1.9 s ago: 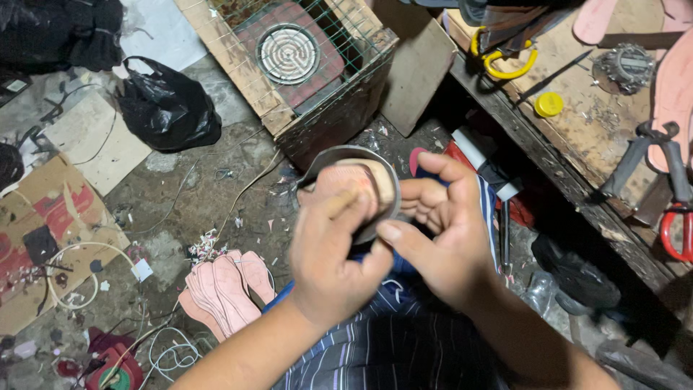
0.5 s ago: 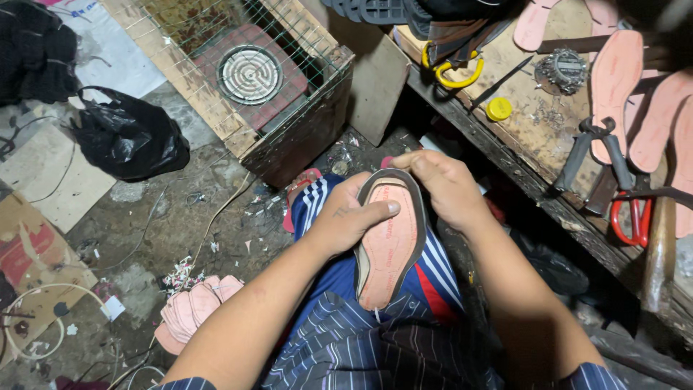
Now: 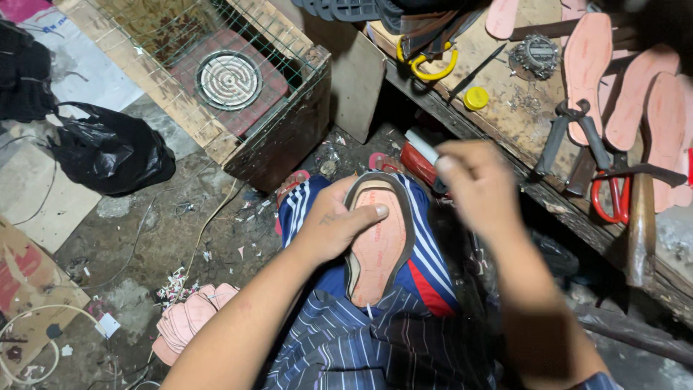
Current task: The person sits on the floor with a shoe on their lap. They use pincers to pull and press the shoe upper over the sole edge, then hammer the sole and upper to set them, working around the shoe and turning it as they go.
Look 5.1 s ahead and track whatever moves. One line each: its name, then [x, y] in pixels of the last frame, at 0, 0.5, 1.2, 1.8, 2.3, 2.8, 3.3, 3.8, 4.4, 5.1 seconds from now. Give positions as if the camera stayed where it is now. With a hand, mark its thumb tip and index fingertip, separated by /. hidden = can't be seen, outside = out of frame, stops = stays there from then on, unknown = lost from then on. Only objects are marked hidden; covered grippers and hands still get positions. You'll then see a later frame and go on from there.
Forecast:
black shoe on a last with pink insole: [378, 238] [373, 237] [366, 223] [365, 244] [381, 201] [370, 233] [362, 236] [363, 242] [355, 243] [362, 238]
metal pincers with grey handles: [572, 132] [625, 106] [456, 266] [473, 301] [429, 220] [395, 198] [372, 193] [377, 208] [365, 228] [412, 291]
left hand: [384, 210]/[389, 190] [378, 207]/[380, 190] [404, 241]/[413, 207] [427, 285]/[443, 252] [404, 208]/[401, 170] [367, 192]/[383, 166] [360, 173]/[374, 167] [359, 186]/[373, 178] [357, 196]/[358, 191] [355, 192]/[357, 179]
right hand: [445, 165]/[446, 152] [612, 107]/[606, 117] [443, 303]/[425, 276] [477, 337]/[462, 320] [411, 229]/[416, 220] [390, 214]/[406, 196] [377, 215]/[389, 199] [379, 239]/[391, 218] [377, 261]/[380, 238] [603, 221]/[646, 217]

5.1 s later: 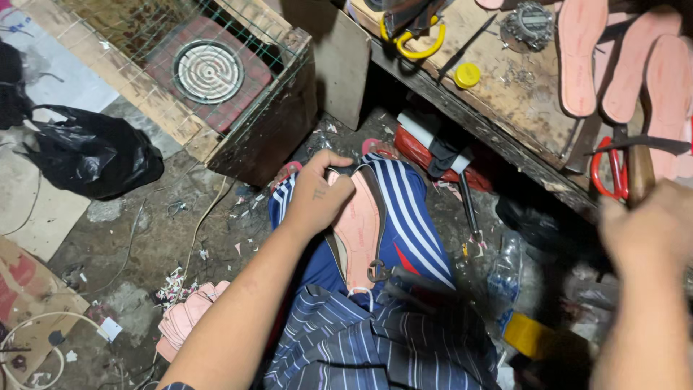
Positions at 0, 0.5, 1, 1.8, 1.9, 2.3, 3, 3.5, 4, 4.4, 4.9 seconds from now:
black shoe on a last with pink insole: [357, 227] [366, 225] [366, 226] [363, 221] [363, 222] [367, 221] [403, 201] [394, 221] [392, 233] [398, 202] [397, 206]
metal pincers with grey handles: [409, 284] [409, 284] [409, 284] [409, 284] [409, 284] [409, 284] [457, 261] [463, 239] [471, 261] [445, 218] [437, 214]
hammer with wooden handle: [643, 175] [474, 174] [422, 191] [457, 155] [515, 135] [606, 116] [608, 135] stops
left hand: [348, 182]/[349, 168] [361, 175]/[361, 162] [360, 182]/[366, 160] [357, 176]/[360, 158] [359, 180]/[366, 166] [370, 210]/[364, 165] [423, 206]/[431, 160] [423, 231]/[428, 184] [424, 238]/[444, 200] [423, 214]/[413, 171] [403, 210]/[404, 174]
right hand: [602, 196]/[647, 189] [449, 212]/[464, 193] [423, 195]/[427, 186] [439, 176]/[456, 149] [509, 154]/[534, 134] [600, 142]/[630, 126] [438, 279]/[431, 249] [460, 262]/[464, 218] [469, 287]/[472, 241] [435, 225]/[447, 213] [435, 227]/[450, 219]

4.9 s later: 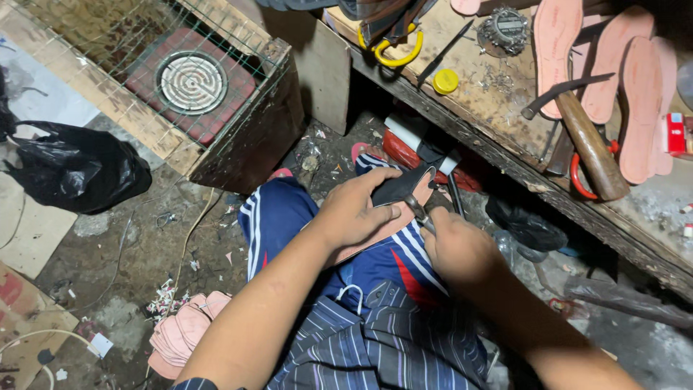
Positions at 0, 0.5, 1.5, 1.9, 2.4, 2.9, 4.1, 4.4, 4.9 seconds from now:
black shoe on a last with pink insole: [384, 211] [380, 217] [389, 221] [388, 190] [352, 218] [369, 246] [363, 247] [351, 207] [338, 203]
metal pincers with grey handles: [423, 219] [418, 216] [466, 214] [469, 224] [418, 259] [446, 288] [432, 297] [391, 240] [389, 241]
left hand: [391, 215]/[391, 179] [400, 193]/[406, 194] [399, 234]/[393, 191] [386, 205]/[379, 155] [364, 259]/[349, 201] [369, 288]/[378, 250] [369, 293]/[366, 251] [353, 226]/[339, 195] [348, 222]/[335, 191]
right hand: [423, 231]/[438, 222] [424, 234]/[437, 225] [434, 224]/[443, 210] [454, 239]/[443, 219] [421, 286]/[398, 262] [448, 324]/[428, 313] [438, 328]/[416, 310] [378, 253]/[383, 240] [388, 269]/[369, 255]

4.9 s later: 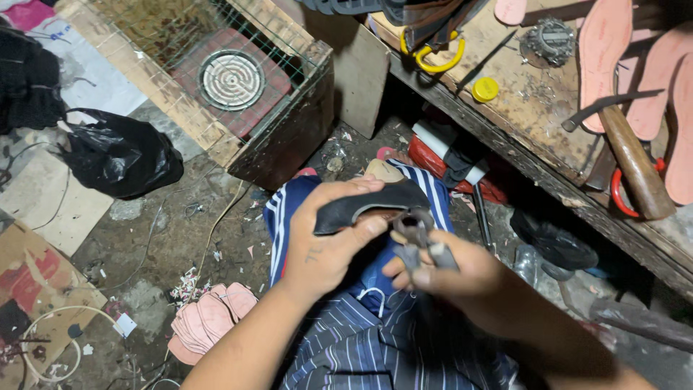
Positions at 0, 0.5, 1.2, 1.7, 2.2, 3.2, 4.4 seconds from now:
black shoe on a last with pink insole: [370, 203] [403, 232] [359, 196] [349, 205] [354, 200] [364, 198] [371, 199]
metal pincers with grey handles: [420, 244] [461, 285] [367, 215] [340, 248] [383, 247] [358, 226] [370, 237]
left hand: [379, 222]/[367, 191] [407, 271]/[410, 234] [334, 205]/[326, 184] [313, 248]/[324, 212] [335, 242]/[337, 204] [330, 225]/[333, 198] [338, 224]/[334, 201]
right hand: [415, 272]/[395, 257] [455, 316]/[432, 303] [361, 226]/[376, 204] [345, 263]/[350, 248] [389, 274]/[376, 246] [351, 230]/[365, 221] [367, 252]/[370, 227]

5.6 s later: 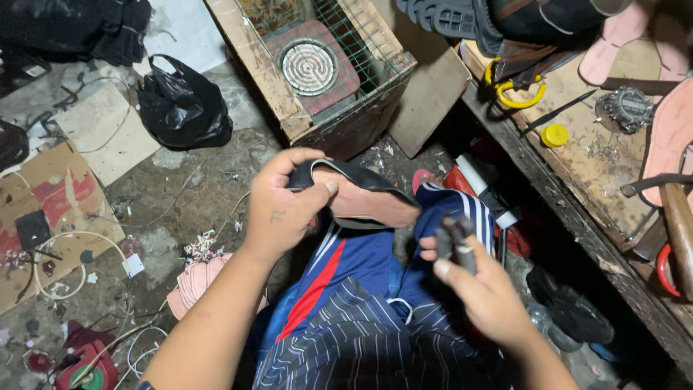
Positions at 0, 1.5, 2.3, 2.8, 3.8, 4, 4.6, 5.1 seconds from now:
black shoe on a last with pink insole: [355, 195] [380, 205] [389, 202] [346, 202] [377, 211] [374, 204] [364, 206] [388, 213]
metal pincers with grey handles: [455, 244] [409, 228] [426, 220] [374, 211] [407, 237] [399, 229] [381, 247] [414, 247]
left hand: [327, 189]/[320, 163] [377, 214]/[384, 183] [399, 210]/[401, 175] [338, 187]/[348, 165] [375, 220]/[381, 186] [368, 211]/[380, 181] [359, 203]/[368, 188] [385, 226]/[387, 196]
right hand: [442, 264]/[433, 241] [391, 236]/[384, 226] [421, 233]/[432, 206] [372, 223]/[384, 193] [414, 264]/[415, 233] [389, 235]/[399, 212] [371, 277]/[375, 251] [408, 266]/[414, 241]

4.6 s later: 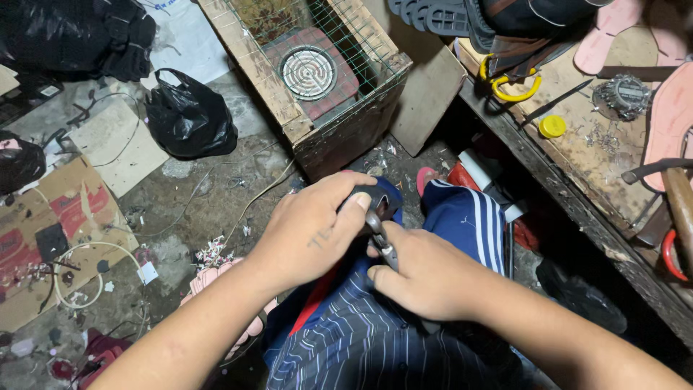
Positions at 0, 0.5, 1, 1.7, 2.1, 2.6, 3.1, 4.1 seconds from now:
black shoe on a last with pink insole: [366, 204] [389, 210] [380, 211] [389, 217] [367, 191] [363, 200] [376, 204] [368, 210]
metal pincers with grey handles: [384, 244] [418, 243] [392, 259] [417, 259] [386, 222] [385, 253] [396, 239] [417, 258]
left hand: [360, 201]/[369, 187] [387, 223]/[388, 194] [374, 213]/[383, 189] [392, 234]/[388, 206] [368, 186]/[375, 169] [356, 196]/[363, 179] [378, 212]/[380, 190] [366, 214]/[369, 194]
right hand: [376, 273]/[379, 249] [412, 262]/[417, 237] [382, 292]/[388, 263] [418, 285]/[415, 266] [373, 234]/[390, 216] [381, 270]/[356, 260] [381, 239]/[385, 226] [407, 267]/[374, 260]

